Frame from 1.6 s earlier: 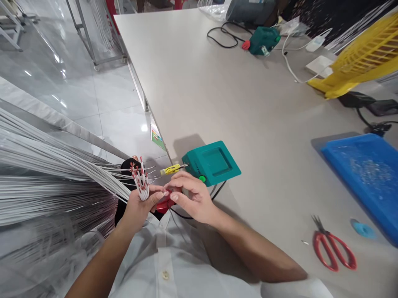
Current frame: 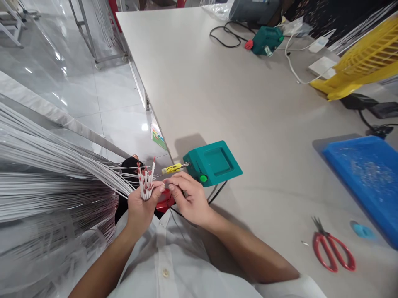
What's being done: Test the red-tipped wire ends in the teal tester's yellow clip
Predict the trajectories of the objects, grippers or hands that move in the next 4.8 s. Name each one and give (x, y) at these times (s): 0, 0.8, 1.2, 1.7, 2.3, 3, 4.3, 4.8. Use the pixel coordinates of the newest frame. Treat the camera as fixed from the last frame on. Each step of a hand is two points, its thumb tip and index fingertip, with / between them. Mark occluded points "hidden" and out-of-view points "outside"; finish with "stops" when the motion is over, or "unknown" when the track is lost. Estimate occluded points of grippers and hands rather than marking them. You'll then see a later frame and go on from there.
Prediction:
bundle of white wires with red tips: (146, 185) (146, 189) (136, 189) (138, 187) (135, 186) (143, 181) (146, 175) (132, 177)
left hand: (163, 186)/(163, 185) (164, 193)/(165, 195) (161, 196)/(161, 203) (162, 193)/(164, 197) (159, 188)/(161, 189) (162, 186)/(160, 177) (163, 179)/(159, 167) (156, 184)/(155, 182)
right hand: (171, 185)/(163, 184) (172, 188)/(166, 176) (164, 195)/(164, 199) (164, 187)/(163, 195) (170, 196)/(170, 198) (177, 179)/(173, 170) (177, 175)/(170, 155) (170, 184)/(164, 177)

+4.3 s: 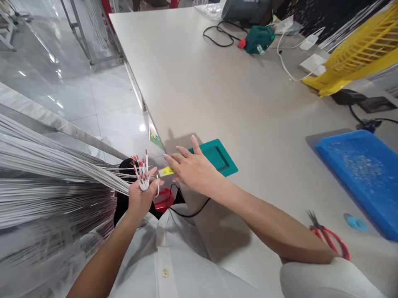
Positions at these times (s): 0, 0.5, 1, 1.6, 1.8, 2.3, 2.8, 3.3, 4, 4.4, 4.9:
bundle of white wires with red tips: (142, 176) (129, 179) (137, 182) (151, 184) (143, 184) (142, 187) (144, 188) (139, 190) (130, 187) (133, 187) (144, 193)
left hand: (159, 179)/(156, 168) (152, 185)/(151, 183) (161, 191)/(161, 197) (169, 195)/(166, 197) (165, 190)/(167, 192) (159, 188)/(159, 179) (162, 189)/(163, 188) (158, 191)/(159, 189) (155, 194)/(156, 196) (157, 194)/(159, 196) (163, 195)/(165, 202)
right hand: (173, 175)/(166, 156) (166, 185)/(160, 178) (162, 190)/(161, 192) (159, 190)/(157, 191) (166, 185)/(166, 189) (168, 184)/(161, 183) (165, 184)/(161, 187) (170, 182)/(163, 174) (158, 191)/(155, 195) (160, 191)/(156, 194) (160, 187)/(159, 193)

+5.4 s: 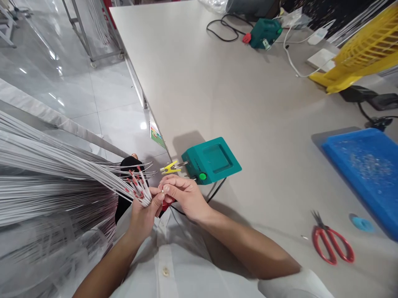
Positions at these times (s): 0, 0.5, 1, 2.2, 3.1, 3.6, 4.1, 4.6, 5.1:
bundle of white wires with red tips: (141, 190) (144, 192) (148, 192) (143, 190) (144, 190) (145, 192) (140, 179) (148, 174) (148, 175)
left hand: (162, 193)/(165, 198) (162, 191)/(165, 197) (164, 196)/(164, 203) (161, 189)/(163, 196) (161, 193)/(163, 193) (163, 191)/(158, 178) (159, 181)/(156, 168) (164, 179)/(159, 166) (164, 181)/(160, 167)
right hand: (164, 186)/(161, 193) (167, 193)/(162, 191) (163, 189)/(157, 191) (164, 185)/(159, 184) (165, 191)/(166, 194) (162, 189)/(164, 194) (178, 165)/(174, 163) (179, 164)/(180, 169) (177, 173)/(172, 159)

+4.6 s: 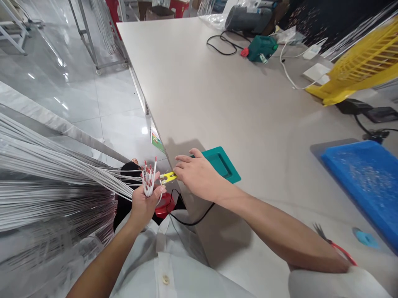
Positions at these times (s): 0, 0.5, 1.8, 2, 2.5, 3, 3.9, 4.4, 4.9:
bundle of white wires with red tips: (148, 181) (149, 182) (141, 192) (144, 193) (157, 196) (124, 196) (141, 200) (140, 201) (134, 198)
left hand: (164, 187)/(160, 173) (164, 189)/(161, 174) (162, 200)/(163, 204) (164, 201)/(166, 206) (175, 206)/(166, 218) (143, 190)/(148, 184) (161, 198)/(162, 200) (160, 204)/(161, 213) (160, 204)/(159, 213)
right hand: (179, 172)/(180, 177) (177, 181)/(173, 167) (163, 199)/(160, 199) (165, 202)/(162, 205) (166, 194)/(162, 199) (162, 200)/(160, 205) (166, 193)/(162, 198) (166, 207)/(162, 207) (163, 202)/(161, 206)

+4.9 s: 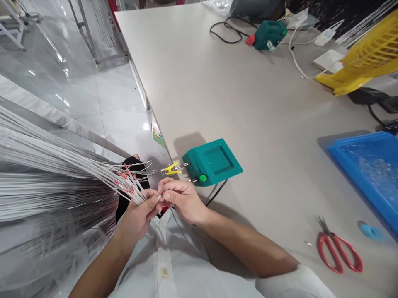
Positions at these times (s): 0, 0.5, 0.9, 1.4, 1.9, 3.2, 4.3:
bundle of white wires with red tips: (133, 190) (137, 191) (134, 189) (137, 192) (138, 192) (146, 174) (130, 185)
left hand: (159, 195)/(159, 204) (160, 195)/(161, 197) (159, 198)/(160, 199) (159, 195)/(160, 196) (162, 195)/(163, 197) (163, 180)/(160, 166) (157, 192)/(157, 192)
right hand: (162, 194)/(160, 197) (162, 190)/(160, 193) (163, 191)/(160, 196) (164, 193)/(163, 194) (168, 196)/(163, 191) (181, 164)/(180, 169) (162, 192)/(156, 186)

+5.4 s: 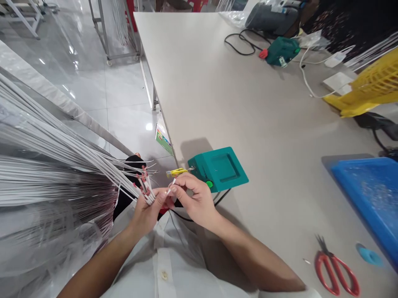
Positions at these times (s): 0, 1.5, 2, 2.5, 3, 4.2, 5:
bundle of white wires with red tips: (146, 190) (150, 190) (155, 193) (140, 187) (144, 188) (145, 192) (147, 192)
left hand: (167, 191)/(175, 195) (168, 190)/(171, 192) (169, 197)/(171, 201) (165, 193)/(167, 198) stops
right hand: (173, 185)/(174, 194) (175, 188)/(169, 189) (173, 197)/(165, 199) (169, 190)/(165, 193) (168, 187)/(167, 190) stops

